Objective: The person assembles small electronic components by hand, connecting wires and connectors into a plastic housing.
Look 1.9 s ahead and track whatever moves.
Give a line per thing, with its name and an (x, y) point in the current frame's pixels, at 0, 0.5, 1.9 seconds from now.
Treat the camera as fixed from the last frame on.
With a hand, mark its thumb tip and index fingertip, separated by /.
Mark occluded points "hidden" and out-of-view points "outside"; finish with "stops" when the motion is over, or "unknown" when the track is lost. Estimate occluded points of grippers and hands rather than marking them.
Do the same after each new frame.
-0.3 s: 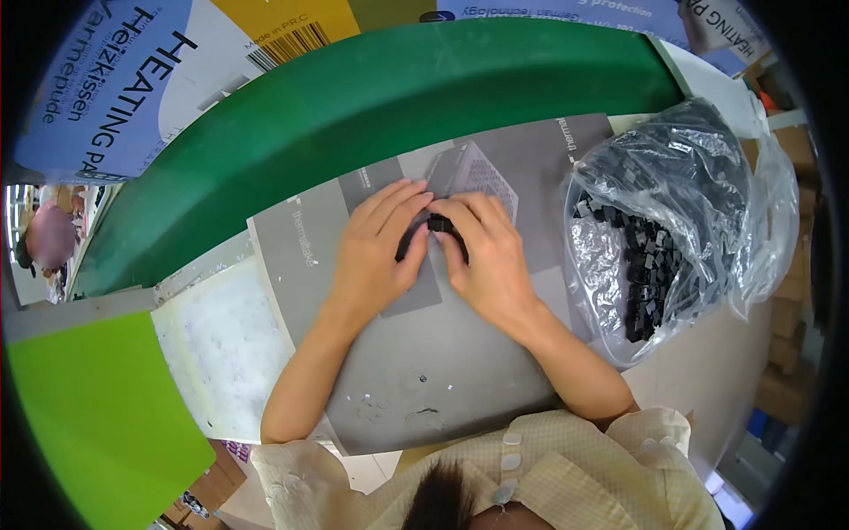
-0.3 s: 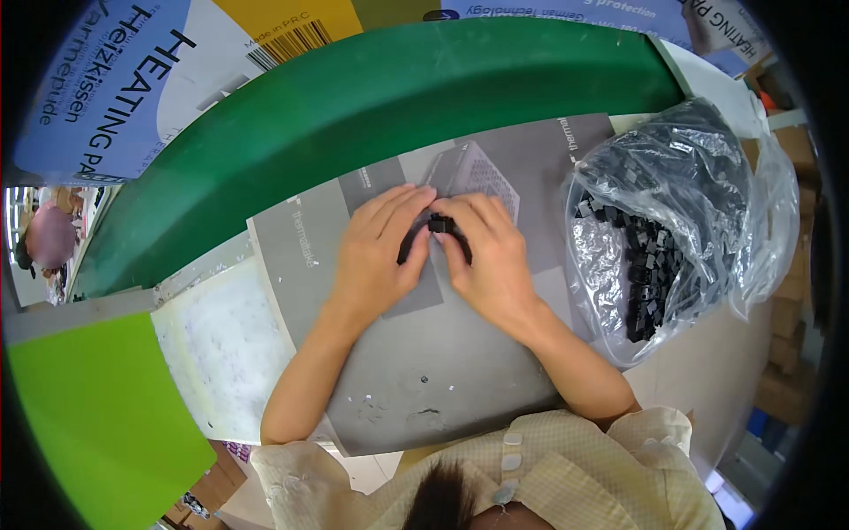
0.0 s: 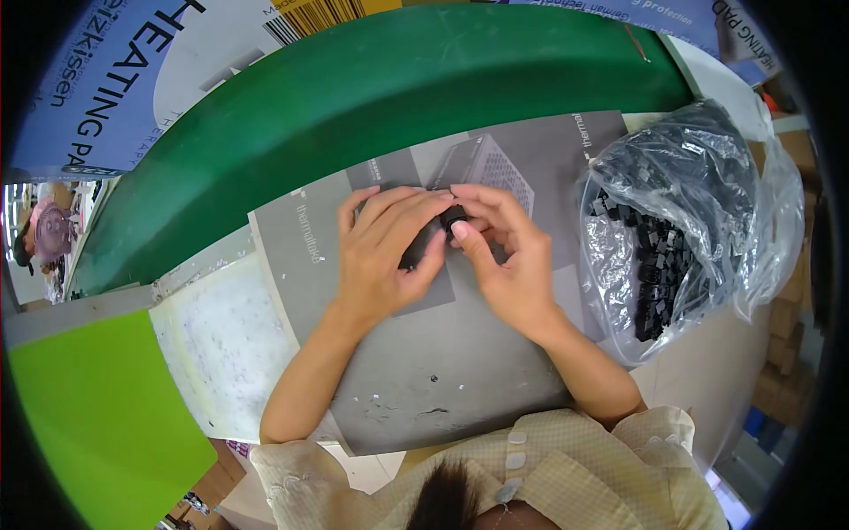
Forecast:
left hand: (439, 232)/(446, 201) (450, 241)/(443, 205) (590, 43)/(577, 20)
right hand: (456, 229)/(458, 191) (469, 229)/(452, 201) (420, 276)/(417, 250)

